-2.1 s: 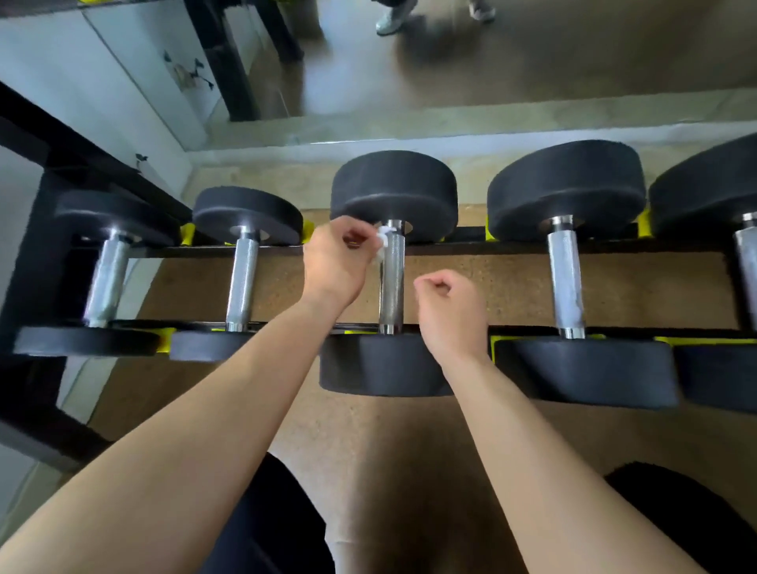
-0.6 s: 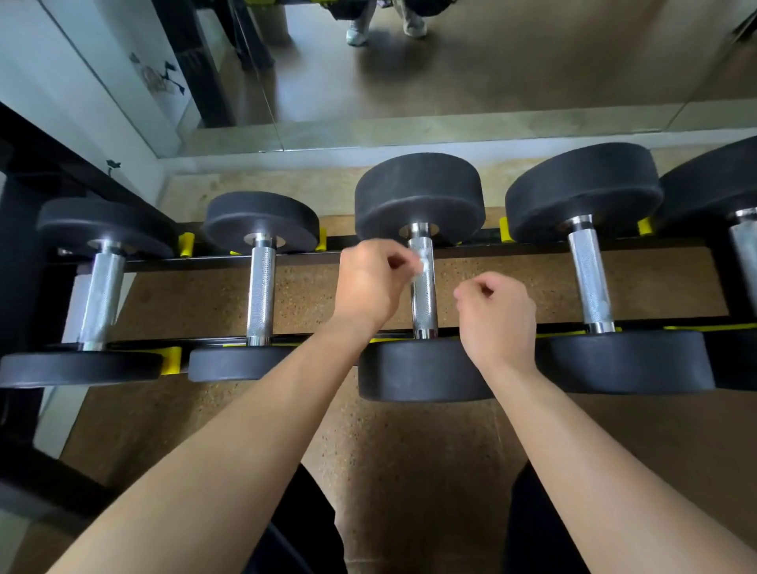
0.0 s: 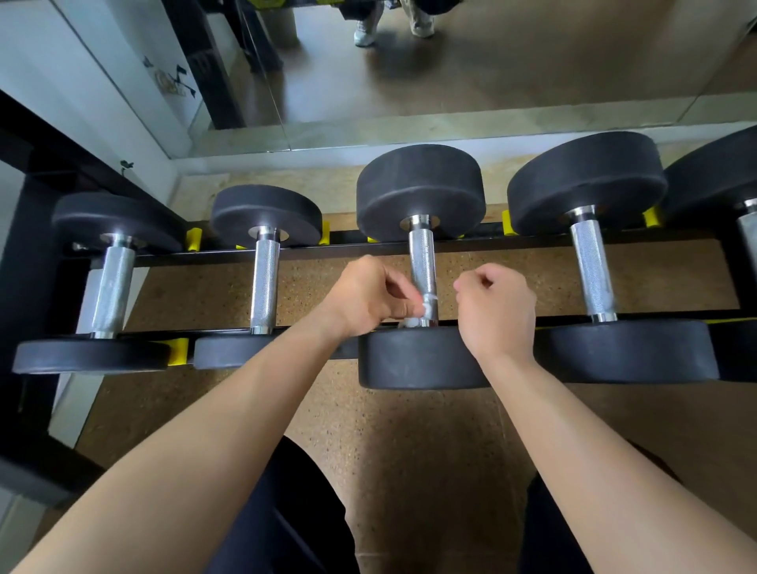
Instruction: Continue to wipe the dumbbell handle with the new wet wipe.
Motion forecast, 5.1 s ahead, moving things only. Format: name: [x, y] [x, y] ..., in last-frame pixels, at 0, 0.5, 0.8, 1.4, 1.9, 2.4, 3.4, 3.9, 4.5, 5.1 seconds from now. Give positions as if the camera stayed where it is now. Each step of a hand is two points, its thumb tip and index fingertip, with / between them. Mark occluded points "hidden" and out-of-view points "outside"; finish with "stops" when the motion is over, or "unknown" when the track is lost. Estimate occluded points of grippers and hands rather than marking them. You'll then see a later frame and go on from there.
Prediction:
small white wet wipe: [426, 303] [432, 268] [439, 267] [424, 232] [431, 262] [417, 263] [436, 252] [435, 252] [436, 241] [421, 273]
left hand: [418, 314]/[418, 308] [425, 279]/[421, 274] [433, 271]/[431, 266] [396, 260]/[403, 259] [396, 261]/[405, 258] [395, 263]/[403, 260] [394, 265]/[401, 260] [394, 264]/[400, 260] [393, 265]/[402, 261] [422, 270]/[421, 264]
right hand: [472, 272]/[456, 289] [433, 271]/[428, 278] [441, 261]/[434, 261] [430, 232]/[424, 230] [428, 255]/[427, 257] [420, 263]/[423, 268] [431, 246]/[432, 245] [437, 249]/[435, 247] [438, 243]/[436, 240] [422, 267]/[425, 263]

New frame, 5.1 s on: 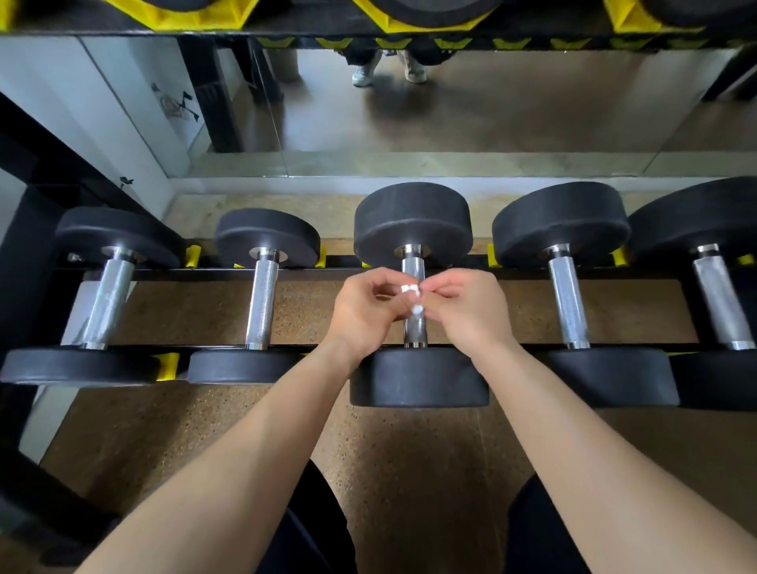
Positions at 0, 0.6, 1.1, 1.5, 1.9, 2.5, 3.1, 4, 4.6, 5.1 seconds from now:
small white wet wipe: [413, 297] [405, 270] [401, 277] [399, 346] [315, 292] [255, 259] [245, 271] [257, 268] [252, 294] [253, 305]
left hand: [414, 295]/[413, 289] [407, 269]/[403, 266] [395, 277]/[402, 277] [397, 342]/[399, 336] [308, 289]/[306, 287] [248, 259]/[254, 258] [239, 264]/[247, 263] [258, 264]/[259, 264] [255, 298]/[252, 298] [257, 312]/[248, 309]
right hand: [414, 292]/[417, 289] [444, 294]/[441, 297] [440, 296]/[438, 301] [437, 299]/[437, 304] [354, 290]/[349, 293] [280, 294]/[269, 304] [276, 299]/[264, 309] [276, 296]/[267, 312] [278, 307]/[268, 323] [278, 307]/[267, 324]

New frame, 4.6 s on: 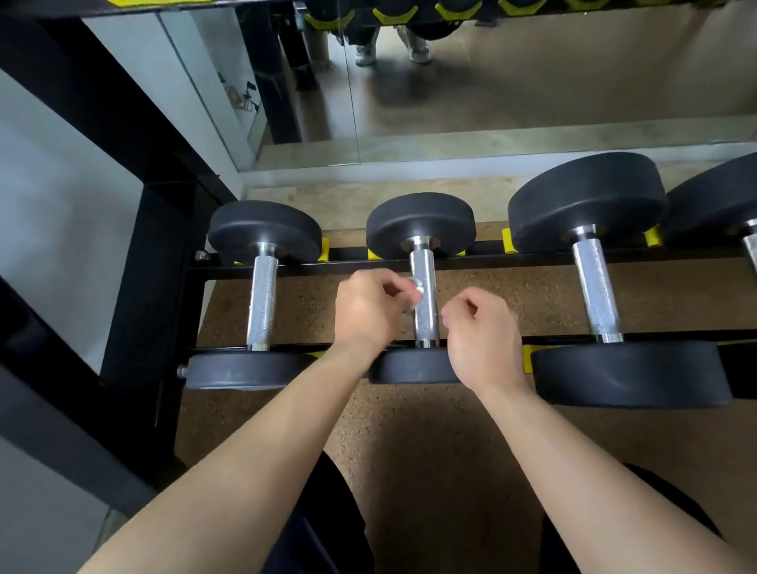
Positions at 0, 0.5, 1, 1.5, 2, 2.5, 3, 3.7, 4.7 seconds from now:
small white wet wipe: [416, 288] [420, 299] [416, 258] [425, 262] [429, 310] [432, 268] [430, 270] [415, 287] [427, 258]
left hand: [418, 291]/[419, 292] [422, 307]/[417, 304] [410, 259]/[419, 260] [417, 262]/[426, 265] [426, 310]/[431, 309] [387, 287]/[396, 281] [387, 290]/[396, 283] [387, 292]/[397, 286] [386, 292]/[398, 289]
right hand: [457, 300]/[446, 318] [457, 300]/[445, 319] [463, 302]/[449, 322] [461, 303]/[449, 321] [432, 299]/[427, 298] [442, 251]/[434, 246] [428, 273]/[425, 252] [415, 283]/[414, 280] [430, 248]/[432, 254]

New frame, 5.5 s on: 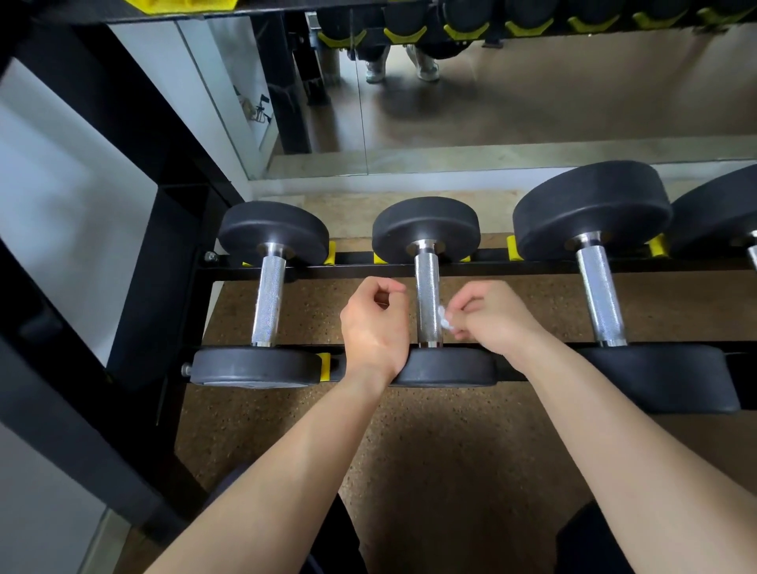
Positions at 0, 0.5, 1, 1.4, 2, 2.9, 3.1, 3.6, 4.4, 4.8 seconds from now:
small white wet wipe: [445, 318] [442, 302] [440, 285] [440, 284] [424, 304] [257, 292] [241, 298] [256, 275] [255, 287] [253, 311]
left hand: [394, 291]/[405, 287] [393, 290]/[405, 288] [392, 290]/[404, 287] [391, 289]/[403, 288] [427, 303]/[425, 297] [256, 287]/[255, 282] [239, 296]/[237, 288] [254, 275]/[256, 278] [255, 287]/[256, 288] [252, 309]/[253, 307]
right hand: [449, 316]/[446, 314] [446, 296]/[444, 294] [442, 274]/[443, 275] [445, 278]/[442, 277] [428, 299]/[423, 295] [288, 292]/[278, 296] [268, 292]/[264, 295] [270, 294]/[270, 305] [278, 297]/[269, 310] [283, 298]/[271, 312]

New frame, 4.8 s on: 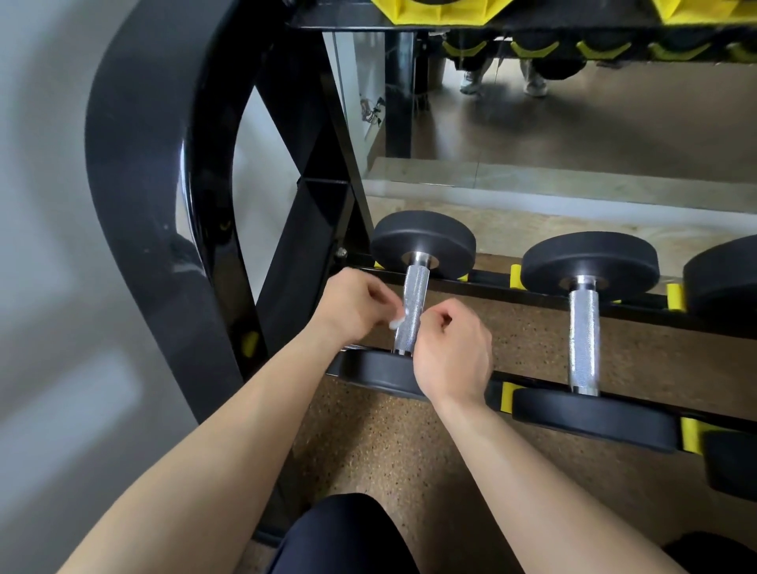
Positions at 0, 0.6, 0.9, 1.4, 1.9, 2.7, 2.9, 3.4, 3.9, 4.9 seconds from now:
small white wet wipe: [397, 318] [405, 311] [414, 309] [403, 278] [398, 288] [405, 318] [402, 280] [405, 280] [425, 283] [413, 326]
left hand: [395, 315]/[400, 314] [399, 311]/[409, 307] [401, 303]/[412, 297] [358, 292]/[377, 292] [360, 293]/[377, 289] [361, 296]/[376, 289] [360, 296]/[377, 290] [366, 298]/[380, 290] [382, 288]/[395, 280] [381, 289]/[391, 287]
right hand: [436, 312]/[423, 324] [414, 311]/[409, 302] [406, 310]/[407, 297] [414, 278]/[410, 275] [416, 287]/[402, 283] [405, 318]/[398, 323] [413, 275]/[406, 274] [414, 284]/[409, 286] [424, 286]/[420, 277] [410, 319]/[411, 321]

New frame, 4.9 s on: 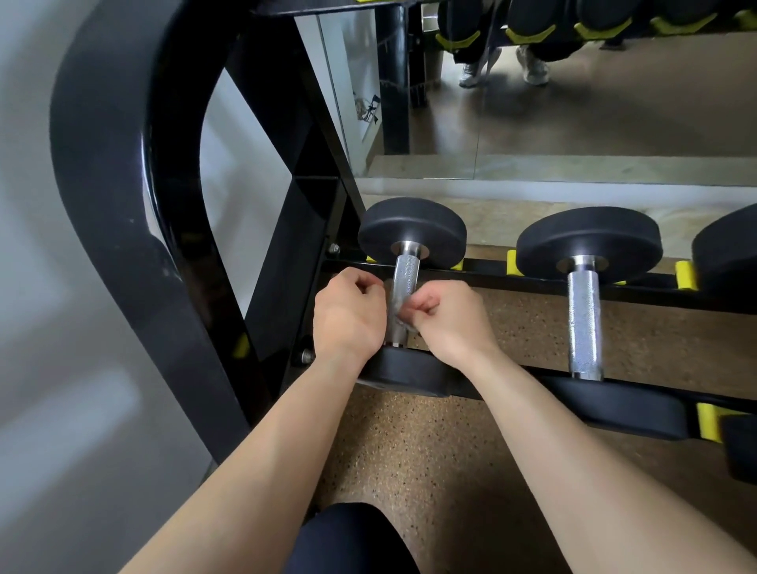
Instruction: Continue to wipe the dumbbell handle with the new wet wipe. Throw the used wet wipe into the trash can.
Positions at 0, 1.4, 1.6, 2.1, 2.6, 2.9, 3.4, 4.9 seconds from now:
small white wet wipe: [403, 317] [419, 275] [412, 316] [414, 317] [378, 293] [389, 264] [390, 280] [187, 345]
left hand: [368, 280]/[379, 278] [366, 278]/[378, 277] [367, 278]/[379, 281] [372, 282]/[385, 276] [386, 295]/[386, 281] [392, 265]/[385, 258] [389, 277]/[390, 272] [189, 381]/[138, 361]
right hand: [400, 310]/[401, 312] [422, 264]/[417, 266] [409, 316]/[411, 322] [410, 315]/[408, 321] [390, 294]/[369, 286] [427, 299]/[417, 299] [424, 300]/[413, 307] [210, 388]/[176, 351]

